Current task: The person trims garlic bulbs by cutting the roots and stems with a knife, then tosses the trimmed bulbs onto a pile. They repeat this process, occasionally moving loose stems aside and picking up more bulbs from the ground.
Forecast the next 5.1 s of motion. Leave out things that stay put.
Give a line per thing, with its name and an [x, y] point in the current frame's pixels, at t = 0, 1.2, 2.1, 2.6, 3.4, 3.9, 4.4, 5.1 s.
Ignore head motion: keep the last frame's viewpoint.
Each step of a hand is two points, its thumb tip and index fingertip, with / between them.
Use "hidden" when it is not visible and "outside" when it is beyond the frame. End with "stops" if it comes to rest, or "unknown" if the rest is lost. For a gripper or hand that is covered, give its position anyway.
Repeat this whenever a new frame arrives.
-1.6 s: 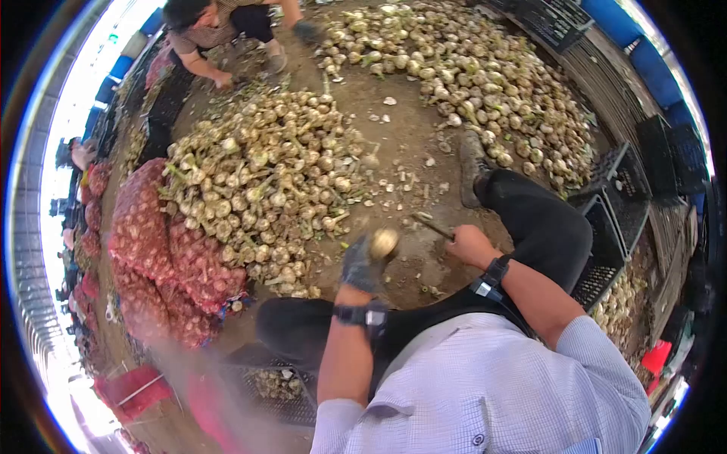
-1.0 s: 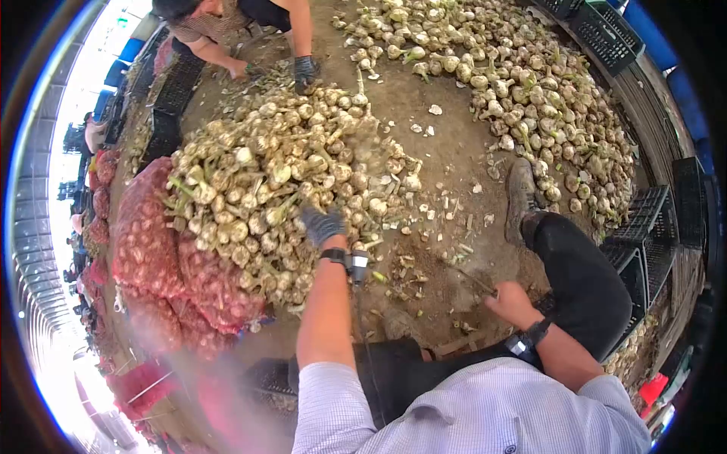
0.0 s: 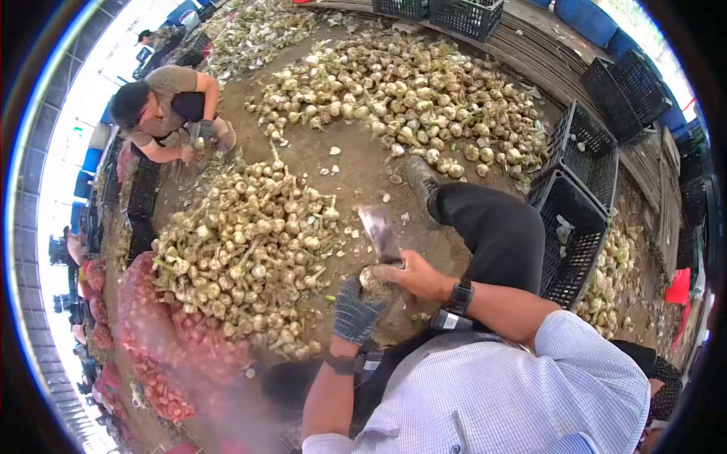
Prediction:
broad-bladed knife: [381, 235] [394, 250] [385, 286] [397, 255] [391, 276] [384, 261] [370, 300] [365, 306]
garlic bulb: [374, 279] [381, 293] [358, 333] hidden hidden hidden hidden hidden
garlic bulb: hidden hidden hidden hidden [299, 275] [330, 258] [358, 285] [353, 297]
left hand: [386, 289]/[376, 273] [396, 309]/[377, 284] [349, 317]/[360, 311] [353, 234]/[338, 226] [307, 275]/[286, 279] [341, 260]/[334, 251] [374, 305]/[369, 293] [366, 314]/[362, 302]
right hand: [381, 274]/[383, 279] [394, 283]/[393, 283] [401, 293]/[406, 283] [411, 270]/[418, 265] [393, 283]/[404, 279] [382, 270]/[389, 264] [395, 304]/[391, 289] [391, 303]/[389, 290]

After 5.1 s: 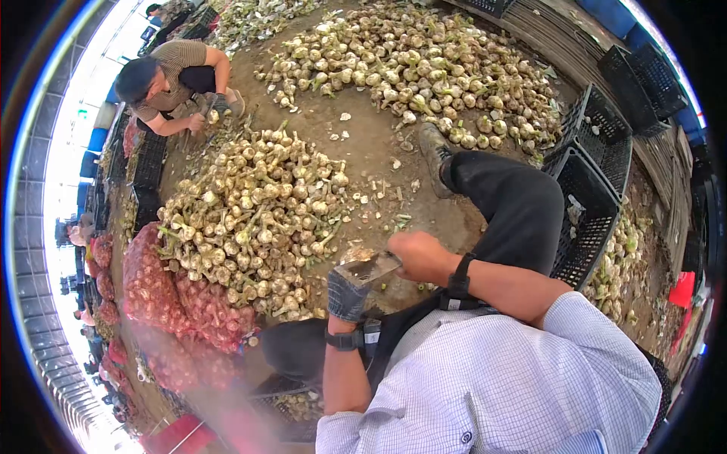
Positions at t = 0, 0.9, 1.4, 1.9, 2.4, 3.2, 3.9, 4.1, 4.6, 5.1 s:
broad-bladed knife: [371, 269] [363, 272] [398, 246] [410, 217] [391, 236] [404, 217] [405, 251] [391, 223] [387, 270] [385, 261]
garlic bulb: [359, 259] [376, 258] [364, 289] hidden hidden hidden hidden hidden hidden hidden
garlic bulb: hidden hidden hidden hidden hidden [358, 238] [389, 265] [389, 259] [379, 256] [374, 257]
left hand: [373, 277]/[369, 264] [387, 272]/[387, 253] [356, 268]/[361, 259] [367, 204]/[354, 197] [323, 252]/[317, 245] [357, 228]/[364, 222] [385, 266]/[384, 258] [399, 274]/[389, 249] [390, 275]/[387, 261] [384, 269]/[382, 259]
right hand: [399, 266]/[397, 253] [379, 275]/[378, 256] [416, 251]/[421, 243] [424, 233]/[434, 230] [407, 243]/[418, 242] [406, 228]/[407, 218] [402, 265]/[402, 245] [395, 257]/[399, 246] [408, 273]/[409, 259] [405, 263]/[403, 253]

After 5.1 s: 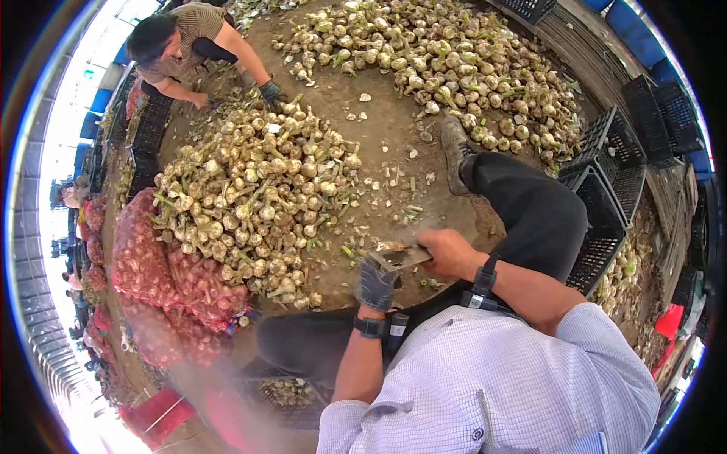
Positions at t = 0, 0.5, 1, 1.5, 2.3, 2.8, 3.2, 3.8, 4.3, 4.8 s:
broad-bladed knife: [402, 257] [426, 219] [419, 238] [407, 209] [406, 261] [424, 247] [406, 221] [393, 269] [387, 262] [431, 211]
garlic bulb: [390, 250] [392, 114] hidden hidden hidden hidden hidden hidden hidden hidden
garlic bulb: hidden hidden hidden [316, 209] [386, 276] [384, 283] [403, 263] [385, 251] [375, 252] [444, 82]
left hand: [399, 264]/[397, 253] [382, 154]/[375, 143] [275, 210]/[263, 212] [306, 205]/[303, 197] [393, 271]/[391, 260] [387, 270]/[386, 259] [414, 281]/[392, 245] [405, 274]/[398, 260] [390, 263]/[381, 252] [382, 178]/[364, 170]
right hand: [422, 261]/[422, 250] [435, 238]/[443, 236] [422, 244]/[434, 242] [411, 230]/[417, 232] [425, 270]/[429, 256] [428, 264]/[430, 248] [407, 259]/[410, 260] [419, 276]/[423, 261] [418, 265]/[421, 252] [439, 231]/[446, 230]

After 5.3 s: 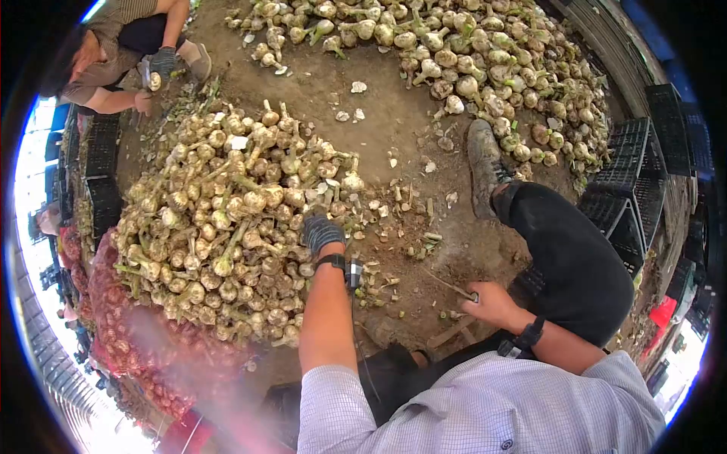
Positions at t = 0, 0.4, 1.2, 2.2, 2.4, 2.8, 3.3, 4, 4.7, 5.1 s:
broad-bladed knife: [452, 287] [448, 291] [432, 389] [444, 342] [442, 390] [443, 385] [461, 291] [454, 288] [455, 293] [450, 371]
garlic bulb: hidden [348, 244] [414, 398] [432, 385] [425, 359] [431, 368] [452, 405] hidden hidden hidden
garlic bulb: hidden hidden hidden hidden hidden hidden hidden [339, 211] [407, 284] [424, 366]
left hand: [333, 225]/[316, 222] [346, 238]/[327, 242] [415, 394]/[418, 368] [452, 394]/[436, 371] [444, 373]/[435, 356] [451, 383]/[443, 366] [461, 408]/[454, 387] [346, 223]/[331, 219] [395, 271]/[403, 265] [430, 364]/[429, 342]
right hand: [465, 304]/[474, 298] [463, 311]/[470, 304] [455, 391]/[450, 379] [449, 379]/[447, 360] [467, 391]/[465, 380] [471, 383]/[474, 373] [481, 308]/[486, 295] [471, 305]/[478, 296] [466, 310]/[468, 297] [472, 375]/[473, 363]

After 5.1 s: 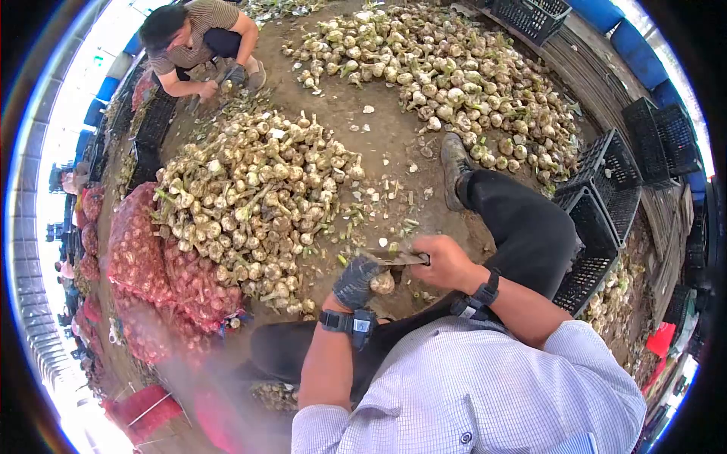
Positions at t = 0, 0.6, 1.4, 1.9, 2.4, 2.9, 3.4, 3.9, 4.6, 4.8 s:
broad-bladed knife: [395, 258] [387, 274] [391, 276] [431, 224] [415, 237] [419, 237] [408, 225] [425, 253] [407, 237] [409, 277]
garlic bulb: [382, 281] [389, 280] [386, 261] [393, 171] hidden hidden hidden hidden hidden hidden
garlic bulb: [356, 173] [356, 173] [356, 173] [356, 173] [356, 173] [358, 176] [379, 231] [368, 305] [400, 277] [392, 268]
left hand: [386, 277]/[387, 260] [392, 277]/[392, 262] [398, 281]/[396, 266] [383, 192]/[392, 187] [362, 190]/[347, 179] [361, 185]/[344, 175] [373, 221]/[377, 217] [364, 283]/[373, 274] [410, 290]/[400, 262] [408, 293]/[401, 269]
right hand: [414, 266]/[415, 255] [396, 290]/[400, 270] [417, 283]/[420, 267] [438, 242]/[443, 242] [425, 244]/[432, 245] [425, 246]/[433, 247] [424, 241]/[427, 233] [439, 260]/[445, 255] [413, 270]/[412, 265] [422, 286]/[421, 271]

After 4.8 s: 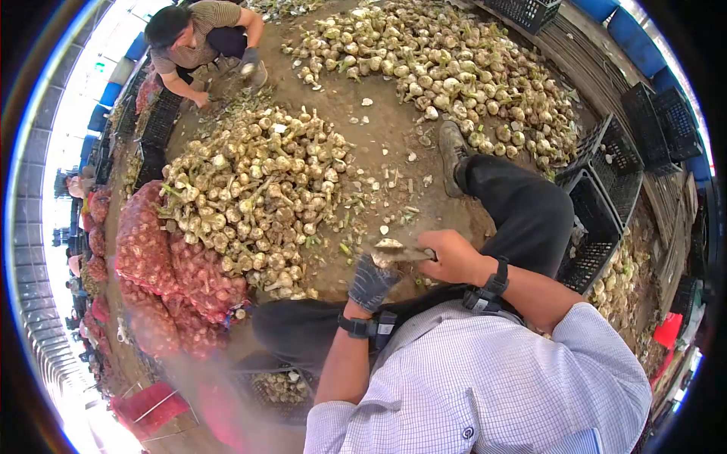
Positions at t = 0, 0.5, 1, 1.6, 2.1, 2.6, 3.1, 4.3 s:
broad-bladed knife: [403, 254] [396, 259] [426, 228] [413, 227] [429, 193] [420, 186] [400, 259] [413, 230]
garlic bulb: [389, 249] [383, 245] [370, 185] hidden hidden hidden hidden hidden
garlic bulb: hidden hidden hidden hidden [383, 188] [398, 230] [391, 240] [401, 239]
left hand: [405, 272]/[397, 250] [398, 265]/[395, 249] [384, 203]/[373, 185] [328, 202]/[325, 209] [380, 207]/[382, 202] [414, 248]/[403, 221] [407, 269]/[401, 253] [401, 249]/[400, 231]
right hand: [417, 263]/[415, 248] [420, 263]/[423, 248] [435, 236]/[445, 234] [424, 236]/[434, 237] [427, 207]/[431, 212] [418, 220]/[417, 216] [427, 266]/[426, 250] [403, 242]/[410, 228]

